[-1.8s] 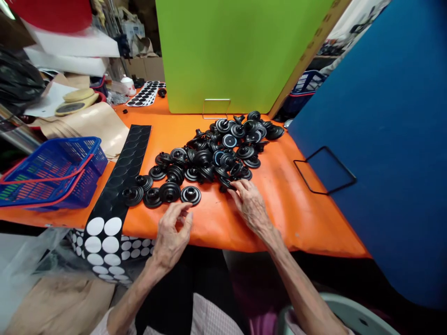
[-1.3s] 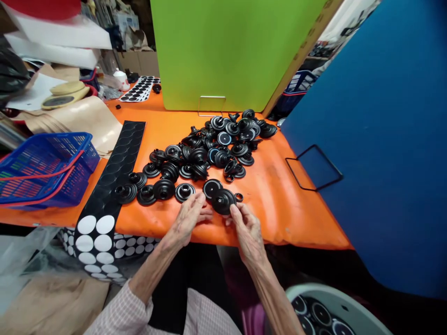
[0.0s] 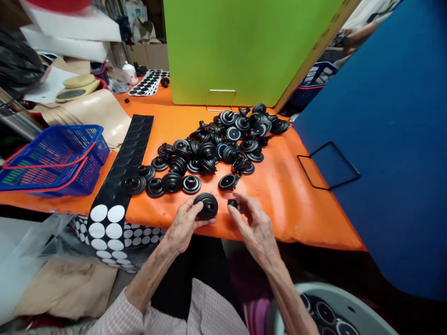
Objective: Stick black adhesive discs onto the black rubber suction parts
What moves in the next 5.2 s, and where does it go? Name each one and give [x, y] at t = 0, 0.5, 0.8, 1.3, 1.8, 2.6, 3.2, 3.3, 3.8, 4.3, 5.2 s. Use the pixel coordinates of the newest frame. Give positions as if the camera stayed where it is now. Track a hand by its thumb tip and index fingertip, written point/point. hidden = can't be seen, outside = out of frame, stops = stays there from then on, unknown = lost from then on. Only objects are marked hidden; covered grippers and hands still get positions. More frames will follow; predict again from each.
black rubber suction part: [205, 207] [206, 206] [210, 206] [203, 191] [166, 194] stops
black rubber suction part: [228, 182] [228, 182] [228, 182] [228, 181] [223, 203] [184, 206] [195, 205] [195, 206] [197, 205] [210, 198] [203, 205]
left hand: [207, 201]/[210, 200] [215, 207]/[215, 201] [216, 211]/[215, 200] [211, 196]/[204, 184] [212, 200]/[209, 193] [181, 195]/[184, 198] [198, 203]/[199, 198] [198, 203]/[200, 198] [201, 211]/[201, 200] [180, 168]/[170, 158] [180, 230]/[188, 200]
right hand: [231, 203]/[230, 195] [216, 218]/[212, 203] [219, 211]/[218, 200] [226, 196]/[228, 181] [234, 199]/[230, 215] unknown

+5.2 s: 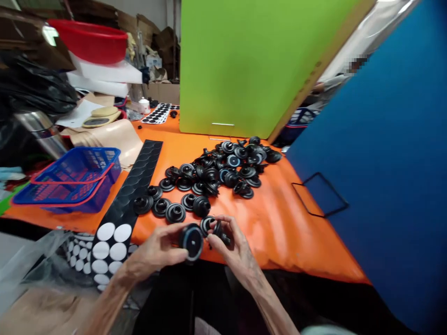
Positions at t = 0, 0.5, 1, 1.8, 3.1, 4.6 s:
black rubber suction part: [161, 207] [161, 207] [161, 207] [175, 203] [174, 208] [174, 208]
long strip of adhesive discs: [133, 193] [133, 193] [133, 193] [133, 193] [133, 193] [135, 212]
left hand: [192, 248]/[198, 219] [224, 192]/[219, 177] [159, 227]/[155, 216] [184, 203]/[165, 182] [168, 213]/[162, 197] [110, 250]/[118, 242]
right hand: [212, 233]/[215, 220] [241, 201]/[245, 191] [205, 228]/[214, 213] [203, 228]/[216, 214] [203, 220]/[214, 204] [127, 259]/[127, 242]

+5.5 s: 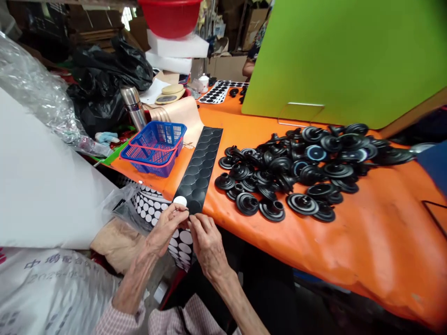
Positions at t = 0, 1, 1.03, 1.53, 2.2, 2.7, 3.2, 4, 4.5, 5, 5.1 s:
black rubber suction part: [247, 203] [223, 203] [223, 205] [228, 221] [228, 222] [222, 222] [212, 220] [159, 136] hidden hidden hidden
blue plastic basket: [155, 147] [155, 147] [155, 147] [155, 147] [155, 147] [155, 147] [155, 147] [161, 146] [167, 150] stops
black adhesive disc: hidden [238, 223] [239, 223] [231, 222] [229, 222] [222, 222] [212, 220] hidden hidden hidden hidden
black adhesive disc: hidden hidden hidden hidden hidden hidden hidden hidden [194, 207] [200, 216] [201, 215]
left hand: [187, 212]/[184, 212] [227, 203]/[228, 199] [227, 206]/[228, 200] [229, 230]/[233, 212] [230, 230]/[235, 216] [225, 223]/[225, 214] [209, 214]/[212, 208] [171, 149]/[174, 161] [179, 198]/[174, 200] [193, 213]/[194, 210] [192, 213]/[194, 209]
right hand: [196, 223]/[191, 216] [250, 223]/[249, 228] [251, 223]/[250, 229] [245, 223]/[239, 229] [241, 224]/[239, 229] [234, 227]/[230, 230] unknown

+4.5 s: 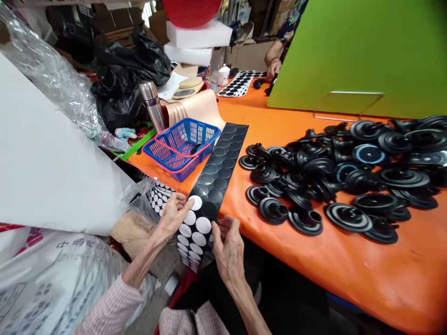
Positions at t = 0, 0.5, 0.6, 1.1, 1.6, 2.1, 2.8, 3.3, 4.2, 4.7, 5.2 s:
black rubber suction part: [273, 210] [273, 210] [273, 210] [273, 210] [273, 210] [275, 212] [267, 232] [268, 234] [257, 232] [208, 150] [187, 146]
black adhesive disc: [209, 209] [216, 219] [216, 219] [230, 224] [247, 231] [323, 257] [275, 238] [273, 237] [264, 234] [208, 147] hidden
left hand: [193, 199]/[188, 200] [208, 216]/[209, 212] [208, 216]/[209, 211] [206, 211]/[206, 208] [252, 230]/[245, 229] [285, 209]/[279, 202] [275, 240]/[276, 221] [274, 244]/[282, 228] [269, 233]/[264, 223] [208, 147]/[204, 140] [206, 204]/[204, 204]
right hand: [216, 222]/[220, 221] [212, 228]/[216, 216] [214, 224]/[216, 216] [227, 221]/[222, 220] [255, 241]/[253, 232] [346, 266]/[338, 269] [302, 247]/[292, 248] [293, 242]/[284, 245] [278, 239]/[277, 243] [222, 147]/[221, 154] [214, 212]/[211, 202]

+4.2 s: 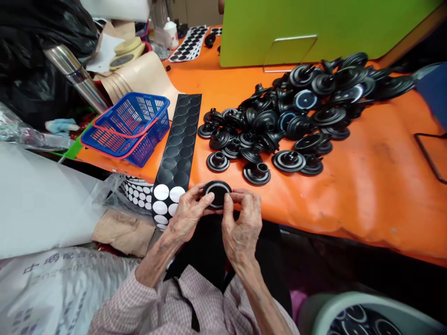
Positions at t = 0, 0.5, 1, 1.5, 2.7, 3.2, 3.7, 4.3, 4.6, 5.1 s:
black rubber suction part: [217, 195] [154, 127] [133, 127] [133, 127] [133, 127] [133, 127] [133, 127] [133, 127] [133, 127] hidden
black rubber suction part: [218, 161] [218, 161] [218, 161] [218, 161] [215, 171] [220, 184] [220, 188] [216, 189] [210, 188] [129, 97]
black adhesive disc: [217, 195] [135, 118] hidden hidden hidden hidden hidden hidden hidden hidden
black adhesive disc: hidden hidden [163, 177] [164, 174] [238, 191] [225, 186] [221, 188] [216, 188] [208, 186] [99, 81]
left hand: [217, 193]/[216, 185] [127, 118]/[134, 113] [162, 183]/[164, 183] [161, 183]/[166, 183] [212, 158]/[214, 161] [218, 190]/[221, 171] [219, 195]/[226, 174] [217, 187]/[219, 177] [211, 187]/[211, 177] [115, 118]/[120, 119]
right hand: [227, 195]/[227, 199] [147, 115]/[156, 124] [173, 188]/[170, 180] [170, 174]/[167, 175] [248, 193]/[248, 183] [240, 186]/[238, 193] [233, 187]/[230, 192] [228, 189]/[227, 193] [220, 188]/[225, 188] [144, 90]/[153, 99]

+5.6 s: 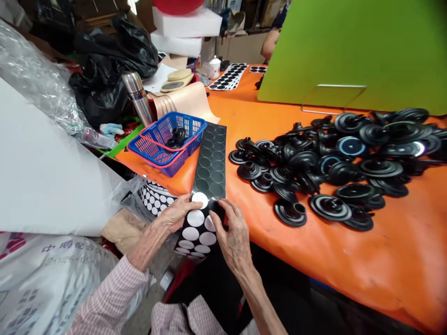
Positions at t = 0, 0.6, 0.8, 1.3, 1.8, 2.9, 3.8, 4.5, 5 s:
black rubber suction part: [290, 212] [290, 212] [290, 212] [290, 212] [281, 211] [270, 226] [254, 219] hidden hidden
black adhesive disc: [216, 204] [233, 200] [236, 210] [320, 243] [315, 258] [275, 229] [257, 220] hidden hidden
left hand: [209, 203]/[207, 201] [209, 199]/[205, 196] [212, 199]/[202, 202] [295, 215]/[284, 206] [287, 199]/[281, 199] [274, 234]/[280, 217] [264, 223]/[256, 210] [194, 188]/[187, 180] [203, 194]/[199, 192]
right hand: [214, 211]/[215, 201] [241, 203]/[232, 205] [242, 216]/[232, 213] [335, 253]/[324, 256] [336, 264]/[333, 250] [293, 232]/[286, 236] [272, 227]/[276, 228] [210, 180]/[209, 176] [203, 194]/[204, 187]

